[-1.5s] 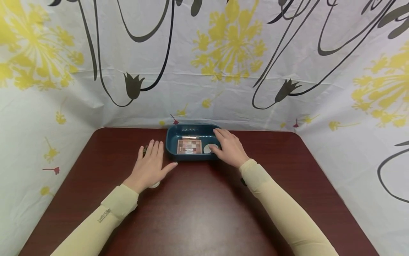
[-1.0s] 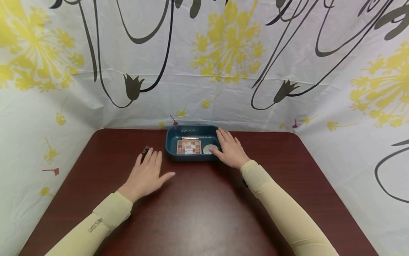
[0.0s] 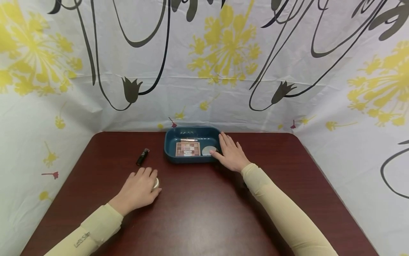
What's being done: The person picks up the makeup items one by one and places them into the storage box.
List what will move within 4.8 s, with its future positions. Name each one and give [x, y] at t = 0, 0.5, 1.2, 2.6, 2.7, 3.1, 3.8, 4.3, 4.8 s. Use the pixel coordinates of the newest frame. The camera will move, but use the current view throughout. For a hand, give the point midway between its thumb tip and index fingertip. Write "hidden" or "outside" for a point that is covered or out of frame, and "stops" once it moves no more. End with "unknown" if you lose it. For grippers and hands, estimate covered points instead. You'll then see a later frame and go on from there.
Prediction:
small round white cosmetic jar: [155, 183] [154, 183] [156, 183] [191, 150] [192, 148] [197, 140] [203, 136] stops
left hand: [161, 180] [157, 182] [160, 183] [196, 150] [197, 148] [202, 141] [206, 138] stops

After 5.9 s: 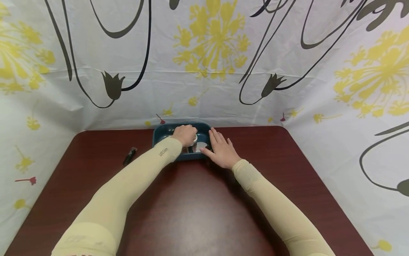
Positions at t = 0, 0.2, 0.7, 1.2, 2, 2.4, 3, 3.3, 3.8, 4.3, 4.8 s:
black lipstick tube: [130, 156] [130, 156] [130, 156] [130, 156] [130, 156] [130, 156] [130, 156] [129, 153] [129, 151] [131, 145] [138, 137]
left hand: [198, 138] [201, 135] [199, 130] [188, 122] [159, 120] [145, 130] [138, 145] [138, 150] [138, 152] [139, 145] [146, 139]

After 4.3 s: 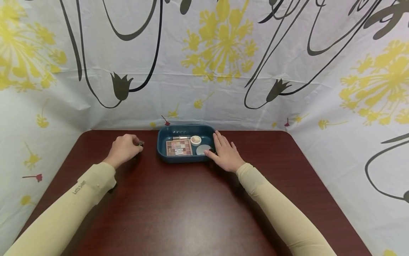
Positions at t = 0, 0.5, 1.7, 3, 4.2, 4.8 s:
black lipstick tube: [138, 145] [146, 138] [168, 134] hidden hidden hidden
left hand: [145, 146] [151, 140] [173, 138] [172, 145] [174, 140] [172, 138]

